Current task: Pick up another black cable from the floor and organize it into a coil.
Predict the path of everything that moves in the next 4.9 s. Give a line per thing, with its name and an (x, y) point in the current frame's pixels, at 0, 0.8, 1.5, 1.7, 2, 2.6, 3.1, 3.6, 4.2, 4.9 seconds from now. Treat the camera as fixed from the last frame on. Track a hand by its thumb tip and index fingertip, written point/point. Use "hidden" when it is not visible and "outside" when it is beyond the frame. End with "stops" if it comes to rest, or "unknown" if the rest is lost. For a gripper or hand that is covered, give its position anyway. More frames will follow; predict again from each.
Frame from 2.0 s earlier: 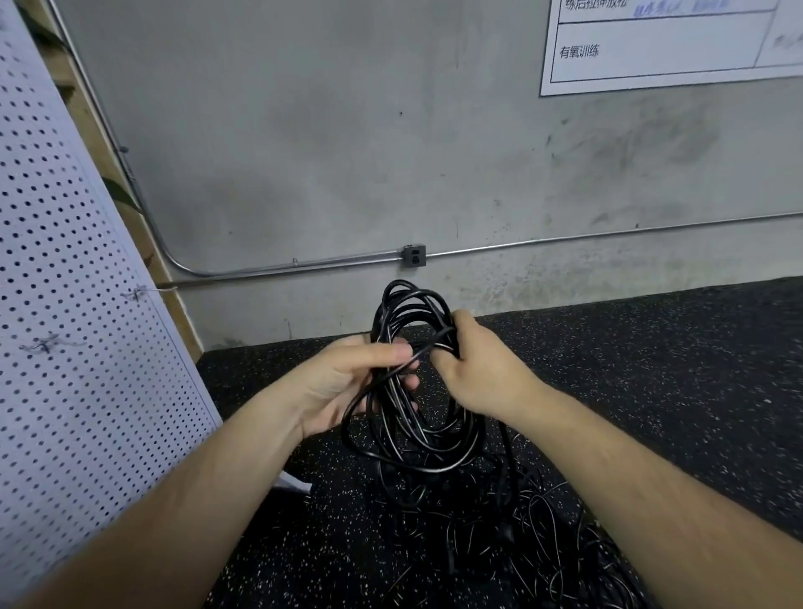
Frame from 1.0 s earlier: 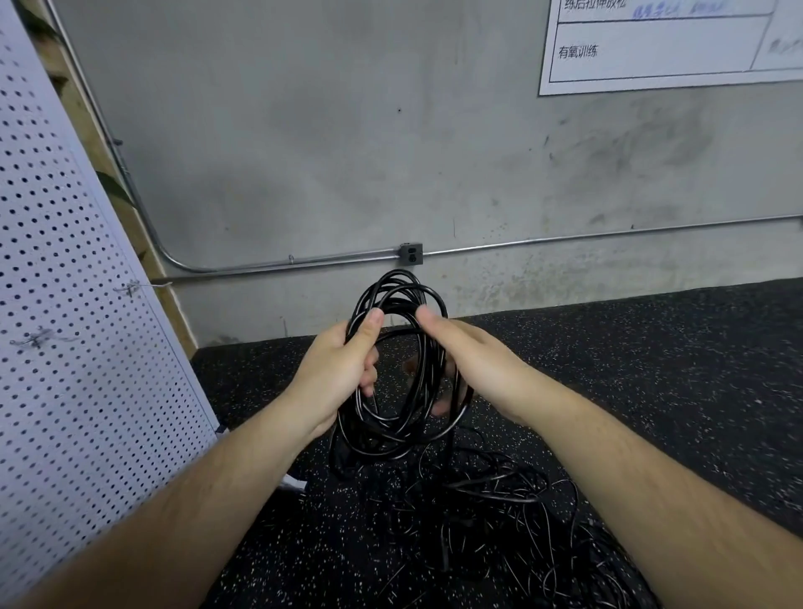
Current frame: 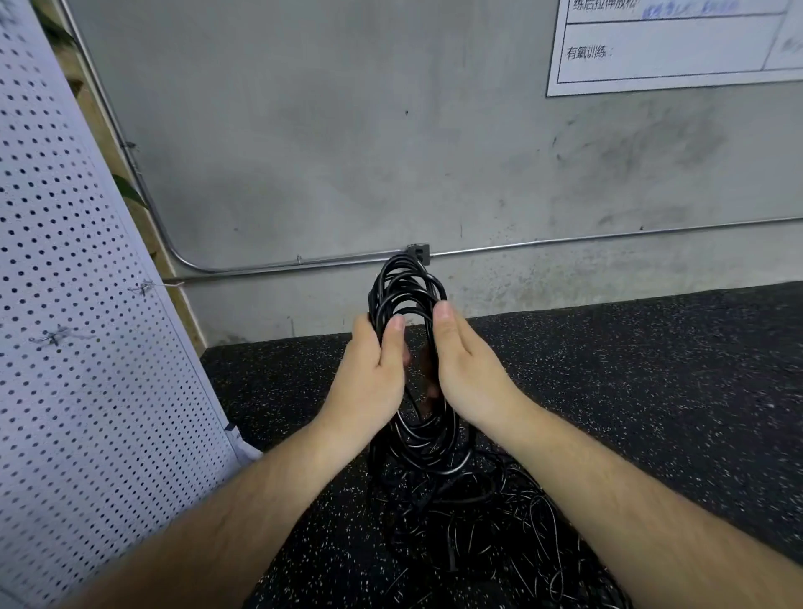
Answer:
black power cable: (412, 364) (409, 347) (316, 292) (298, 290) (307, 301) (352, 319) (348, 324) (355, 326) (388, 349) (354, 320)
left hand: (396, 313)/(399, 340) (414, 318)/(411, 326) (311, 276)/(302, 280) (289, 280)/(281, 280) (301, 285)/(292, 286) (376, 313)/(370, 310) (364, 298)/(355, 297) (365, 297)/(360, 307) (375, 296)/(386, 335) (345, 275)/(342, 304)
right hand: (443, 300)/(414, 309) (432, 303)/(414, 327) (399, 416)/(414, 441) (414, 437)/(435, 432) (412, 383)/(423, 391) (394, 386)/(396, 405) (438, 377)/(423, 362) (411, 390)/(405, 370) (428, 319)/(423, 345) (470, 383)/(468, 358)

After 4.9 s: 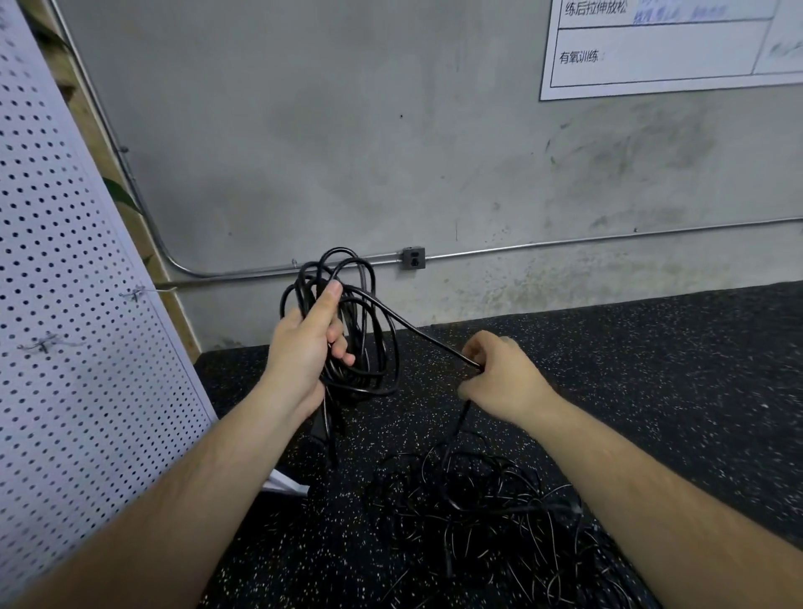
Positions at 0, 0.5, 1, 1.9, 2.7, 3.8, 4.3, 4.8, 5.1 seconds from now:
black power cable: (348, 324) (336, 330) (331, 350) (365, 351) (347, 349) (335, 348) (319, 358) (342, 363) (366, 351)
left hand: (338, 280)/(335, 308) (322, 278)/(326, 310) (327, 290)/(332, 321) (357, 299)/(357, 331) (349, 304)/(346, 317) (356, 317)/(359, 323) (336, 324)/(340, 333) (366, 332)/(358, 332) (392, 332)/(385, 329)
right hand: (465, 386)/(463, 362) (454, 384)/(417, 368) (461, 350)/(457, 334) (448, 374)/(441, 358) (456, 386)/(443, 379) (451, 472)/(454, 467) (463, 311)/(467, 335) (433, 299)/(434, 325) (361, 391)/(383, 405)

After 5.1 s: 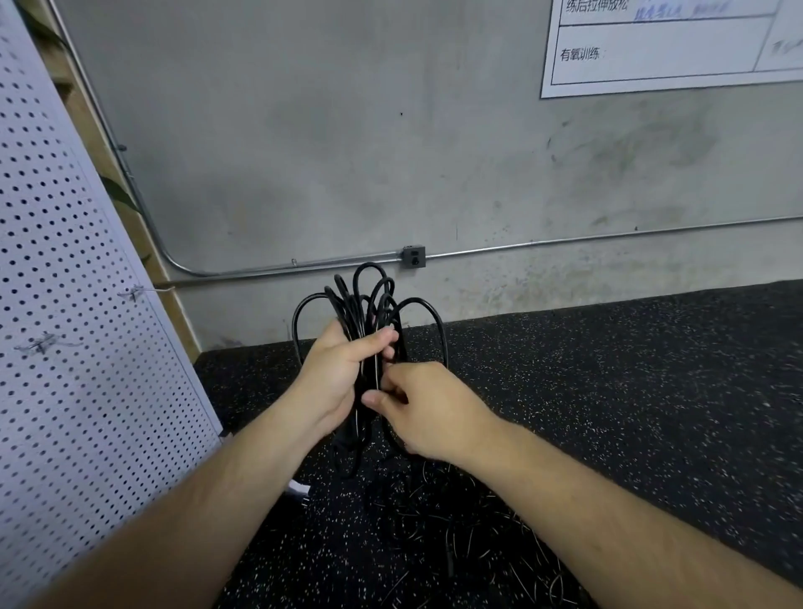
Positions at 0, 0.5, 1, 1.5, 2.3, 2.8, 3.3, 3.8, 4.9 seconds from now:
black power cable: (368, 352) (392, 378) (382, 371) (392, 365) (406, 371) (398, 380) (424, 419) (396, 353) (362, 396)
left hand: (394, 332)/(387, 329) (393, 370)/(391, 353) (387, 345)/(373, 351) (378, 320)/(375, 333) (370, 357)/(371, 354) (353, 361)/(366, 355) (420, 426)/(405, 365) (373, 317)/(369, 322) (343, 357)/(349, 372)
right hand: (362, 392)/(384, 406) (389, 366)/(440, 291) (389, 347)/(385, 342) (367, 325)/(383, 346) (429, 346)/(435, 343) (414, 384)/(412, 371) (422, 400)/(409, 391) (400, 356)/(404, 348) (367, 348)/(381, 360)

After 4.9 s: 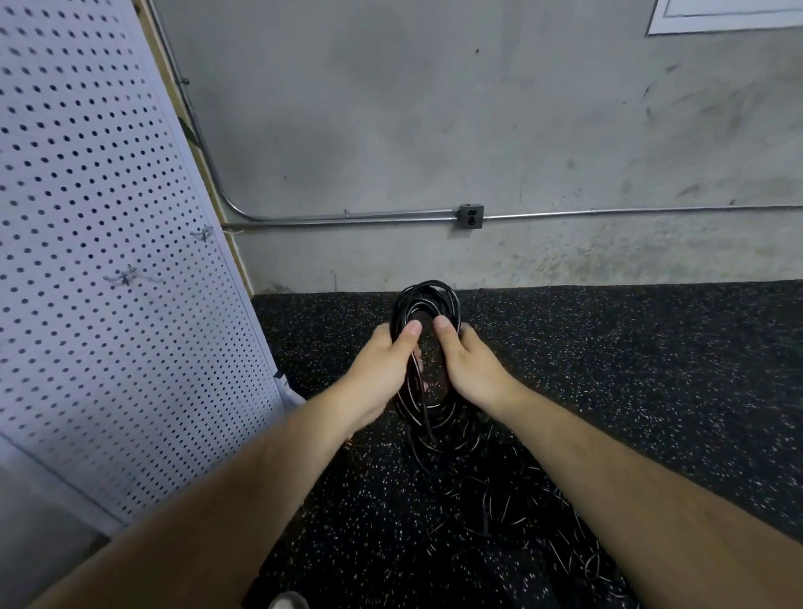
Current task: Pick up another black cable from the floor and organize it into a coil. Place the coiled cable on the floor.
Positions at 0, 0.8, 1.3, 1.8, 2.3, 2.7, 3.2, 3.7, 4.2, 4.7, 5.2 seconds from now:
black power cable: (428, 362) (345, 521) (278, 509) (294, 518) (288, 522) (288, 522) (288, 522) hidden hidden hidden hidden
black power cable: hidden hidden hidden hidden hidden (480, 511) (486, 520) (504, 334) (481, 231) (453, 277) (425, 257)
left hand: (412, 320)/(416, 336) (327, 528)/(310, 521) (258, 510)/(239, 521) (273, 505)/(254, 490) (424, 538)/(425, 525) (486, 516)/(480, 500) (474, 549)/(483, 530) (485, 372)/(486, 384) (414, 279)/(429, 287) (466, 267)/(478, 281) (409, 258)/(431, 262)
right hand: (440, 314)/(447, 326) (352, 519)/(363, 492) (284, 496)/(292, 477) (307, 498)/(310, 479) (429, 532)/(429, 511) (488, 533)/(482, 511) (495, 474)/(489, 477) (531, 315)/(515, 302) (505, 303)/(518, 326) (458, 314)/(459, 319) (449, 328)/(439, 338)

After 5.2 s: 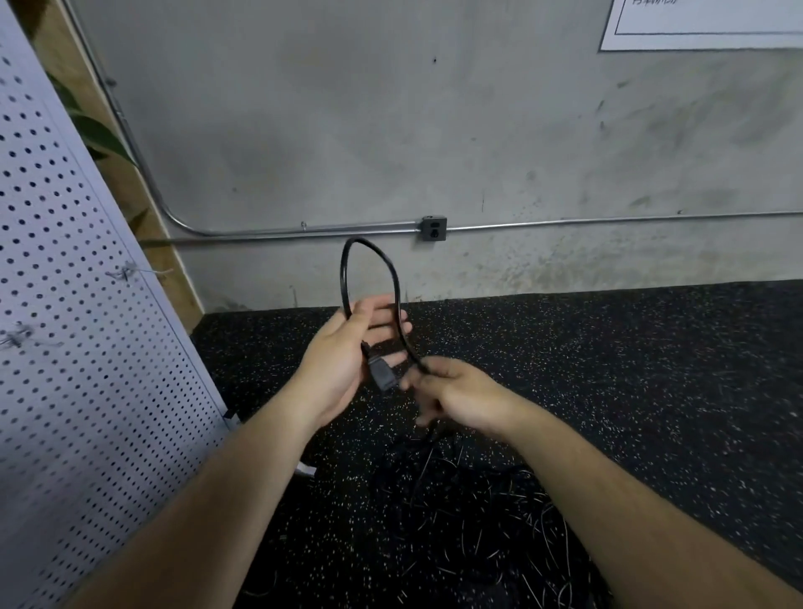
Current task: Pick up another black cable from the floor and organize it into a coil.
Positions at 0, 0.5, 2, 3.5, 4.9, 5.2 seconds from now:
black power cable: (383, 301) (397, 274) (416, 334) (436, 375) (452, 332) (425, 340)
left hand: (365, 304)/(390, 305) (367, 315)/(388, 314) (396, 335)/(409, 309) (408, 340)/(408, 352) (403, 336)/(404, 364) (419, 345)/(413, 330)
right hand: (412, 378)/(402, 391) (445, 309)/(429, 315) (431, 362)/(430, 320) (432, 317)/(435, 313) (456, 290)/(459, 320) (426, 307)/(432, 334)

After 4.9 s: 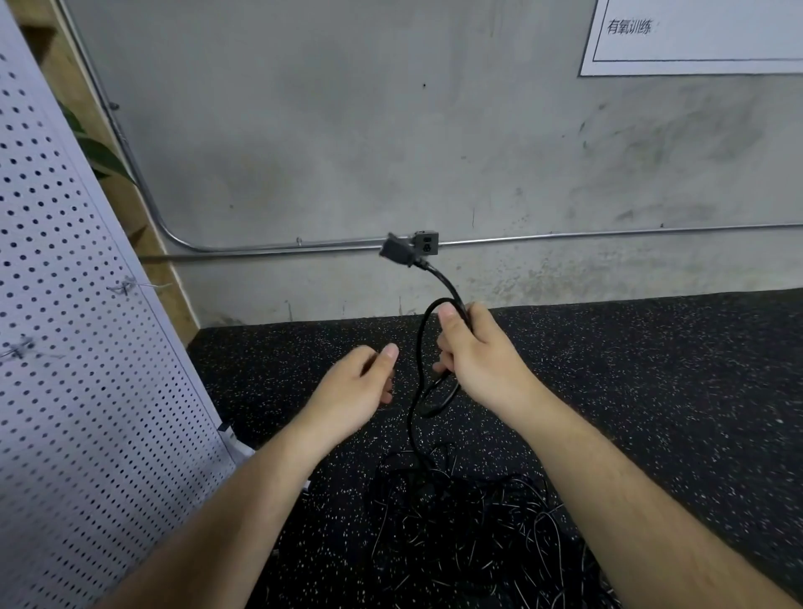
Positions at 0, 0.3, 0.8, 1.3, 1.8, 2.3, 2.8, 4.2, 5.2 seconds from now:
black power cable: (437, 339) (412, 347) (392, 364) (414, 287) (445, 292) (400, 339) (381, 368) (250, 362) (407, 396)
left hand: (392, 345)/(393, 372) (406, 353)/(401, 339) (340, 323)/(358, 324) (382, 322)/(384, 320) (408, 344)/(381, 310) (349, 308)/(366, 323) (361, 290)/(379, 316) (213, 271)/(229, 277) (389, 351)/(401, 364)
right hand: (440, 299)/(443, 328) (411, 316)/(418, 342) (465, 387)/(435, 366) (445, 316)/(443, 349) (468, 313)/(453, 320) (404, 390)/(434, 437) (351, 444)/(394, 348) (445, 422)/(451, 424) (477, 310)/(487, 334)

